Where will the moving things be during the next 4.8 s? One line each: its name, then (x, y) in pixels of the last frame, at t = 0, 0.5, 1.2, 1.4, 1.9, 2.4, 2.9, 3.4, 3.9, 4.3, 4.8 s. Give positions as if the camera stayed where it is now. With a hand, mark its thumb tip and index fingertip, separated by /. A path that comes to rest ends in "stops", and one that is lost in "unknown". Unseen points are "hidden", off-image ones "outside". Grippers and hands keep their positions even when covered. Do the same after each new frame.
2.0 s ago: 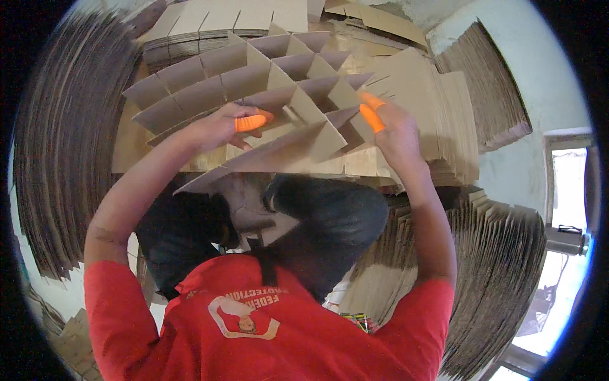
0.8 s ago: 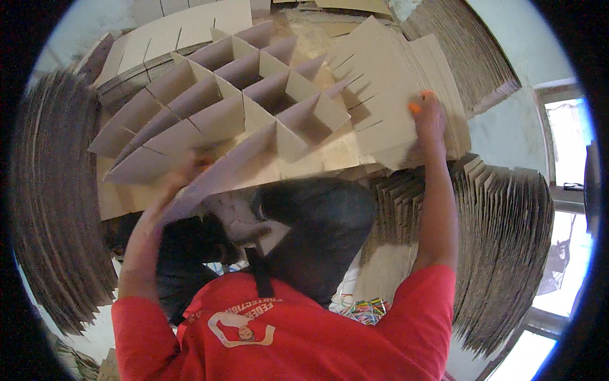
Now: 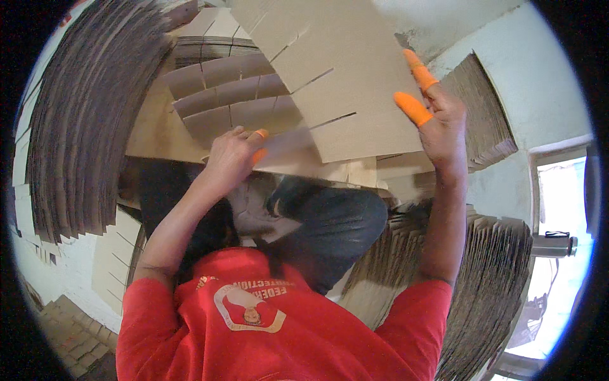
cardboard divider grid: (243, 100) (238, 102) (235, 105) (244, 105) (273, 105) (288, 103) (285, 105) (273, 110) (227, 117) (224, 120) (233, 122)
slotted cardboard sheet: (333, 76) (319, 78) (290, 86) (277, 95) (273, 97) (275, 105) (275, 105) (275, 105) hidden hidden hidden
slotted cardboard sheet: hidden hidden hidden hidden (406, 126) (406, 131) (413, 119) (434, 66) (263, 90) (255, 98) (235, 105)
left hand: (261, 152)/(262, 136) (266, 142)/(263, 139) (269, 140)/(273, 133) (267, 137)/(272, 131) (274, 144)/(272, 134) (286, 158)/(305, 110) (228, 151)/(225, 117) (228, 165)/(222, 131) (242, 159)/(244, 150) (243, 156)/(244, 149) (244, 154)/(245, 147)
right hand: (397, 98)/(408, 57) (370, 95)/(377, 54) (336, 95)/(332, 64) (312, 110)/(305, 66) (308, 143)/(303, 123) (422, 152)/(433, 144) (432, 141)/(439, 141) (462, 95)/(484, 79) (334, 99)/(343, 52) (321, 103)/(321, 58) (290, 112)/(277, 78)

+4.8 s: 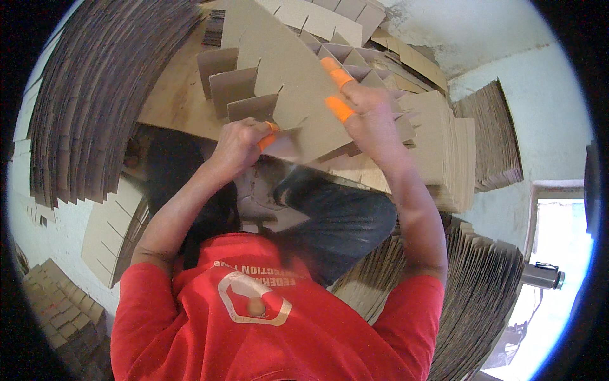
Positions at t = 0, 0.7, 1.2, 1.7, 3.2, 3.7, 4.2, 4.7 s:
cardboard divider grid: (262, 103) (300, 89) (287, 87) (286, 45) hidden hidden hidden hidden
slotted cardboard sheet: (285, 86) (271, 80) hidden hidden hidden hidden hidden hidden
slotted cardboard sheet: hidden (423, 138) (423, 138) (423, 138) (422, 139) (454, 86) (418, 76) (397, 81)
left hand: (271, 137)/(273, 130) (273, 126)/(278, 100) (264, 76)/(284, 46) (303, 60)/(309, 54) unknown
right hand: (330, 105)/(323, 69) (317, 73)/(326, 52) (323, 100)/(329, 89) (361, 102)/(364, 85) (444, 157)/(450, 159) (450, 139)/(454, 131) (402, 108)/(402, 110) (383, 108)/(383, 109)

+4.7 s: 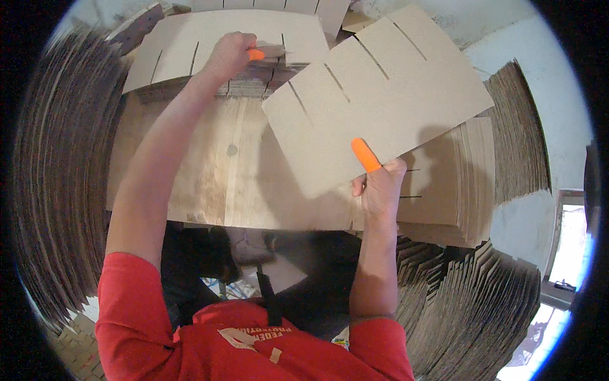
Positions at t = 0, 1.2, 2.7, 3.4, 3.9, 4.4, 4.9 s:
slotted cardboard sheet: (376, 100) (388, 92) (369, 85) (373, 93) (364, 97) (362, 93) (360, 93)
slotted cardboard strip: (224, 48) (209, 82) (251, 170) (250, 189) hidden hidden hidden
slotted cardboard strip: hidden hidden (221, 53) (207, 109) (256, 175) (253, 167) (252, 167)
slotted cardboard strip: hidden hidden hidden (236, 40) (236, 40) (224, 44) (223, 43)
left hand: (254, 54)/(250, 51) (256, 89)/(261, 73) (264, 69)/(273, 55) (276, 115)/(276, 108) (295, 127)/(285, 82) (248, 62)/(251, 52) (247, 48)/(248, 42)
right hand: (360, 146)/(361, 148) (357, 155)/(350, 146) (337, 161)/(332, 162) (356, 152)/(358, 157) (358, 156)/(352, 150) (349, 157)/(350, 161) (350, 157)/(347, 153)

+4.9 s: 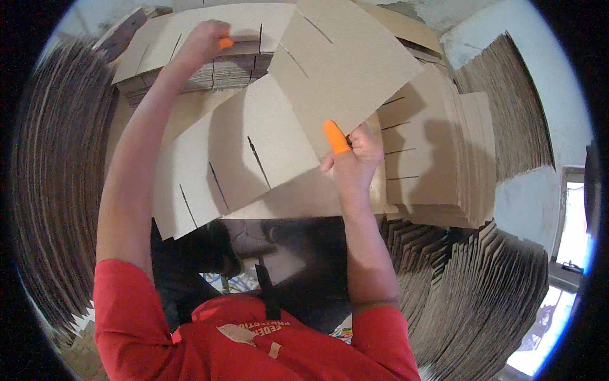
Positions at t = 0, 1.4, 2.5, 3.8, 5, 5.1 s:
slotted cardboard sheet: (341, 71) (355, 76) (344, 77) (297, 65) (322, 153) (322, 153)
slotted cardboard strip: (236, 157) hidden hidden hidden (208, 246) (208, 246)
slotted cardboard strip: (200, 38) (231, 135) (242, 147) (189, 244) (196, 197) (196, 197)
slotted cardboard strip: hidden (208, 39) (191, 46) (98, 137) (157, 208) (157, 208)
left hand: (225, 40)/(227, 34) (295, 185)/(310, 152) (230, 28)/(253, 3) (197, 90)/(214, 37) (141, 223)/(104, 200) (137, 218)/(105, 192)
right hand: (337, 139)/(332, 135) (353, 135)/(354, 133) (349, 144)/(347, 147) (306, 154)/(361, 109) (423, 128)/(441, 113) (431, 142)/(451, 128)

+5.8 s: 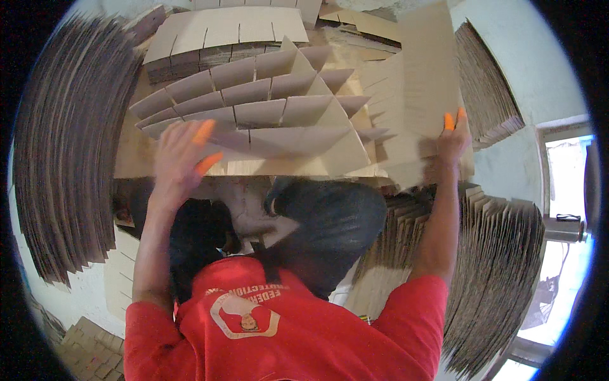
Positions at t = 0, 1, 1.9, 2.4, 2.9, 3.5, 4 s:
slotted cardboard strip: (257, 114) (256, 120) (263, 119) (235, 124) stops
slotted cardboard strip: (228, 76) (228, 76) (228, 76) (209, 84) (209, 75) (213, 70) (165, 92)
slotted cardboard sheet: (419, 95) (336, 81) (327, 88) (296, 96) (294, 89) (286, 93) (293, 99)
slotted cardboard sheet: hidden hidden hidden (399, 94) (399, 94) (399, 94) (406, 110)
left hand: (210, 154)/(206, 123) (262, 115)/(255, 103) (259, 118)/(253, 113) (231, 68)/(228, 59) (227, 67)/(229, 59) (237, 60)/(237, 49) (187, 123)/(185, 94)
right hand: (444, 113)/(456, 106) (397, 94)/(405, 52) (379, 111)/(386, 66) (356, 122)/(348, 76) (347, 125)/(337, 85) (334, 139)/(320, 98) (411, 114)/(419, 105)

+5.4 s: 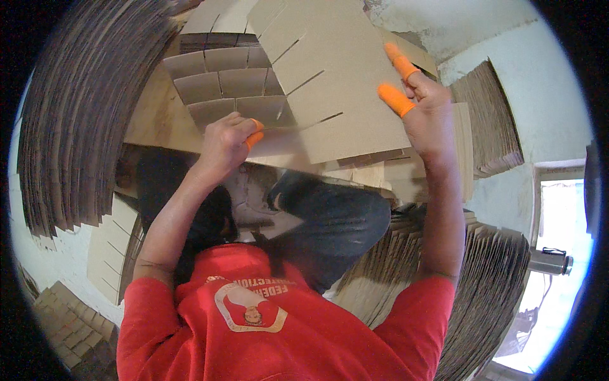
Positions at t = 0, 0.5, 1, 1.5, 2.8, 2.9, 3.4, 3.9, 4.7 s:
slotted cardboard strip: (281, 143) (279, 146) (282, 139) (288, 144) (269, 143) (256, 145) (249, 143) (252, 143) (303, 144)
slotted cardboard strip: (257, 110) (257, 110) (257, 110) (257, 110) (257, 110) (257, 110) (257, 110) (257, 110) (292, 113)
slotted cardboard strip: (243, 84) (243, 84) (243, 84) (243, 84) (243, 84) (243, 84) (243, 84) (243, 84) (278, 89)
slotted cardboard strip: (233, 59) (233, 59) (233, 59) (233, 59) (233, 59) (233, 59) (233, 59) (233, 59) (260, 57)
slotted cardboard sheet: (333, 81) (316, 87) (287, 87) (281, 89) (266, 65) hidden hidden hidden hidden
slotted cardboard sheet: hidden hidden (420, 123) (420, 123) (369, 75) (319, 79) (266, 86) (246, 85) (244, 92)
left hand: (259, 137)/(259, 129) (263, 134)/(260, 130) (267, 128)/(263, 123) (262, 131)/(263, 123) (224, 141)/(222, 121) (227, 141)/(228, 126) (233, 137)/(231, 131) (239, 135)/(239, 129) (249, 126)/(260, 83)
right hand: (378, 90)/(389, 46) (362, 102)/(365, 59) (331, 115)/(318, 59) (314, 146)/(297, 102) (415, 91)/(451, 48) (375, 92)/(404, 32) (312, 98)/(311, 45) (284, 116)/(267, 69) (340, 61)/(356, 45)

